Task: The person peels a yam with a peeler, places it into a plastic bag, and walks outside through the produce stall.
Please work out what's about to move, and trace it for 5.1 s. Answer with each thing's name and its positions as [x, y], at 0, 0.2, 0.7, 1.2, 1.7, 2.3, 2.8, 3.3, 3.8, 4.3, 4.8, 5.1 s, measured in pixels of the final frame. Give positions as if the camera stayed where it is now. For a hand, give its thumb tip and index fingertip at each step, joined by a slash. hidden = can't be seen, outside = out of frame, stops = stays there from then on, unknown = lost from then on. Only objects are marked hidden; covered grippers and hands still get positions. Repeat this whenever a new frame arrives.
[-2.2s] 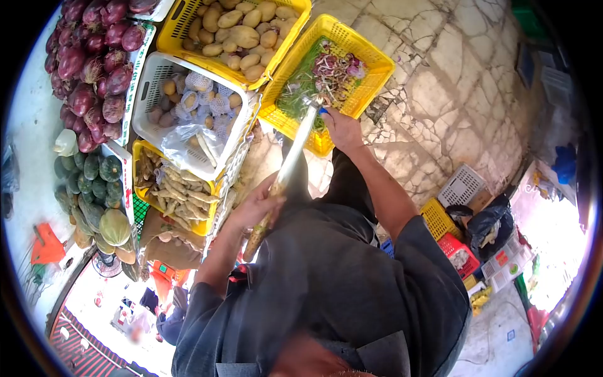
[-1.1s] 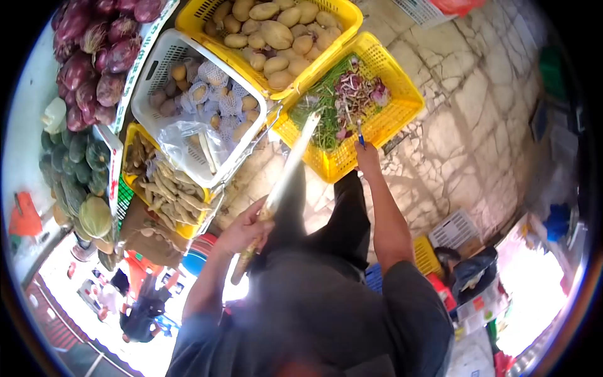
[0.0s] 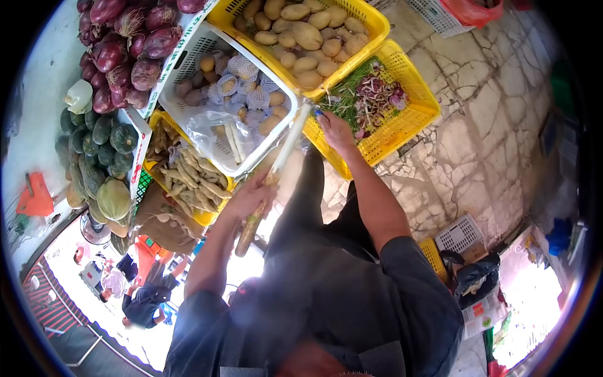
long partly peeled yam: [276, 172] [273, 158] [271, 154] [269, 156] [270, 156] [271, 161] [270, 156] [271, 152] [274, 155] [291, 168] [320, 174] [337, 176]
blue-handled metal peeler: [318, 112] [316, 106] [315, 103] [312, 107] [311, 105] [312, 106] [309, 99] [311, 94] [319, 98] [301, 170] [370, 128] [343, 169]
left hand: [277, 189]/[276, 167] [273, 172]/[274, 155] [270, 169]/[272, 152] [265, 174]/[266, 154] [268, 175]/[271, 157] [270, 179]/[271, 160] [268, 177]/[270, 156] [269, 175]/[267, 154] [272, 174]/[269, 155] [291, 189]/[292, 169] [314, 212]/[318, 185] [330, 213]/[333, 186]
right hand: [322, 120]/[320, 116] [322, 116]/[320, 112] [317, 108]/[320, 109] [312, 114]/[317, 114] [313, 109]/[317, 110] [312, 110]/[315, 110] [310, 102]/[315, 105] [312, 100]/[318, 101] [322, 107]/[322, 107] [309, 175]/[309, 171] [372, 134]/[373, 138] [348, 179]/[350, 169]

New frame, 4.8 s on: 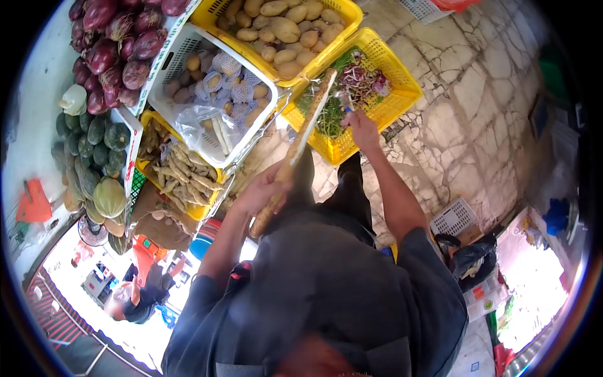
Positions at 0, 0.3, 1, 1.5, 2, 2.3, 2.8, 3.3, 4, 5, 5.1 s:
long partly peeled yam: [296, 151] [312, 152] [309, 168] [312, 158] [312, 167] [314, 170] [317, 162] [311, 176] [315, 169] [317, 176] [319, 180]
blue-handled metal peeler: [347, 109] [320, 148] [359, 108] [313, 165] [350, 120] [370, 118] [322, 157] [356, 122] [351, 134] [375, 109] [375, 108]
left hand: [292, 186]/[295, 162] [307, 188]/[310, 163] [295, 210]/[298, 179] [308, 187]/[306, 161] [300, 204]/[301, 174] [296, 210]/[295, 179] [310, 181]/[305, 173] [302, 200]/[299, 185] [304, 193]/[301, 175] [303, 204]/[301, 185] [306, 203]/[307, 191]
right hand: [349, 114]/[351, 119] [326, 156]/[327, 147] [361, 113]/[361, 113] [319, 174]/[320, 173] [355, 128]/[356, 127] [372, 122]/[372, 124] [326, 166]/[328, 165] [357, 130]/[358, 128] [352, 143]/[353, 142] [372, 113]/[370, 120] [370, 113]/[368, 120]

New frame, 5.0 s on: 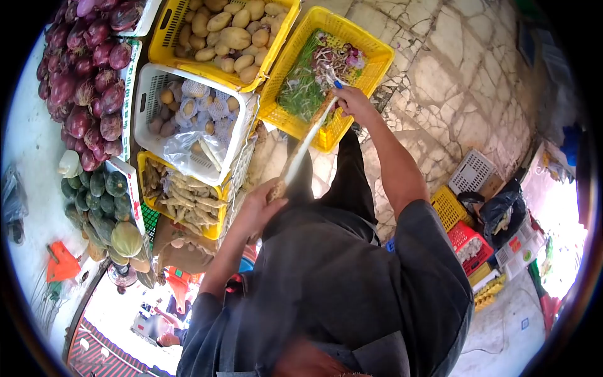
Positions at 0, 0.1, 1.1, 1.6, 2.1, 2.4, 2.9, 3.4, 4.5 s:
long partly peeled yam: [292, 170] [294, 173] [285, 161] [286, 160] [286, 156] [287, 153] [285, 157] [272, 153] [274, 163]
blue-handled metal peeler: [336, 83] [336, 82] [330, 99] [328, 103] [313, 115] [313, 116] [328, 99] [366, 72] [315, 103]
left hand: [284, 201]/[279, 183] [285, 199]/[287, 187] [285, 187]/[285, 180] [289, 180]/[288, 169] [287, 176]/[277, 157] [289, 177]/[279, 158] [280, 189]/[272, 169] [273, 186]/[266, 168] [270, 197]/[274, 180]
right hand: [335, 88]/[336, 96] [332, 89]/[334, 97] [331, 107]/[329, 106] [331, 112]/[333, 110] [316, 126]/[319, 125] [319, 123]/[321, 126] [333, 107]/[334, 108] [371, 77]/[354, 78] [317, 111]/[315, 108]

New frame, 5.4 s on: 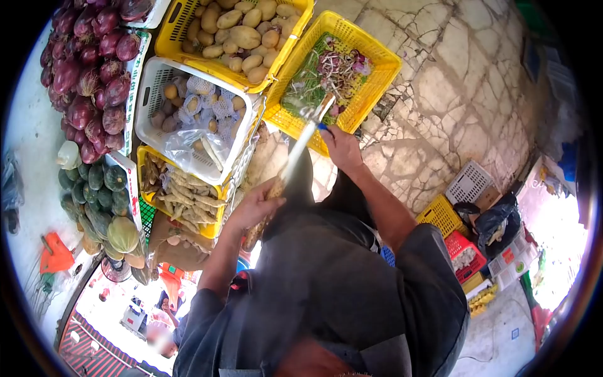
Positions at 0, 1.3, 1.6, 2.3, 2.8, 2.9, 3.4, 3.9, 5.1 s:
blue-handled metal peeler: [318, 124] [341, 115] [322, 133] [335, 120] [329, 118] [323, 123] [348, 110] [346, 107] [362, 95]
left hand: [284, 203]/[283, 180] [282, 207]/[278, 183] [283, 198]/[278, 173] [279, 202]/[275, 176] [271, 203]/[267, 175] [271, 202]/[266, 173] [271, 207]/[267, 181] [276, 210]/[280, 192] [276, 187]/[294, 172]
right hand: [325, 131]/[328, 128] [344, 119]/[344, 120] [326, 138]/[330, 137] [340, 122]/[342, 125] [331, 126]/[335, 123] [326, 129]/[329, 123] [350, 114]/[350, 116] [350, 116]/[349, 115] [359, 102]/[353, 109]

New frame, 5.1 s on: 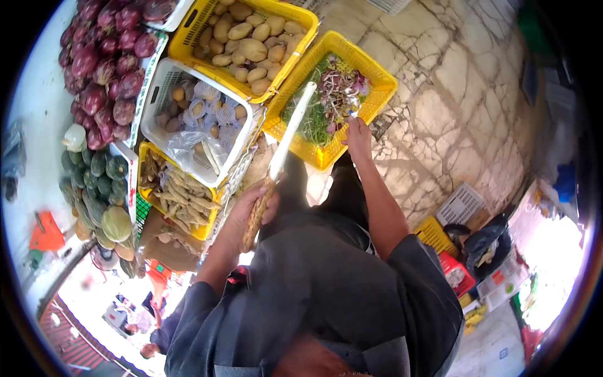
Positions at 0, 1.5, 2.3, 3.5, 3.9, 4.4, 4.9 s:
long partly peeled yam: [277, 165] [300, 154] [309, 141] [307, 143] [308, 144] [316, 142] [313, 139]
blue-handled metal peeler: [353, 111] [308, 174] [325, 140] [333, 123] [311, 175] [331, 142] [324, 150]
left hand: [266, 186]/[284, 176] [310, 180]/[306, 185] [310, 187]/[307, 183] [306, 187]/[309, 172] [305, 178]/[311, 174] [305, 182]/[313, 180] [310, 185]/[313, 177]
right hand: [350, 118]/[344, 124] [315, 181]/[316, 175] [330, 150]/[330, 147] [338, 131]/[337, 129] [321, 181]/[319, 177] [338, 148]/[339, 145] [327, 160]/[329, 155]

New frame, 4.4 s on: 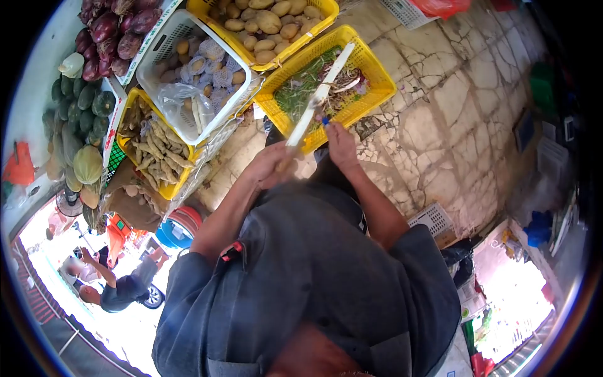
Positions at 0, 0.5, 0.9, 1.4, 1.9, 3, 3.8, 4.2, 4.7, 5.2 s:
long partly peeled yam: [311, 111] [310, 108] [311, 109] [304, 111] [311, 113] [302, 118] [306, 115] [304, 114] [303, 114] [297, 122]
blue-handled metal peeler: [324, 119] [314, 125] [313, 122] [304, 134] [338, 110] [298, 144] [310, 128] [308, 125] [320, 115] [300, 139]
left hand: [291, 148]/[299, 148] [296, 150]/[300, 144] [297, 150]/[300, 146] [290, 137]/[295, 144] [283, 154]/[295, 155] [284, 141]/[291, 147] [279, 139]/[291, 144] [277, 140]/[287, 145] [277, 144]/[290, 146] [281, 139]/[291, 145]
right hand: [329, 125]/[330, 124] [316, 135]/[318, 131] [320, 130]/[321, 127] [309, 142]/[309, 142] [339, 116]/[339, 116] [303, 155]/[304, 155] [313, 138]/[312, 135] [312, 134]/[314, 133] [324, 124]/[324, 125] [309, 149]/[307, 143]

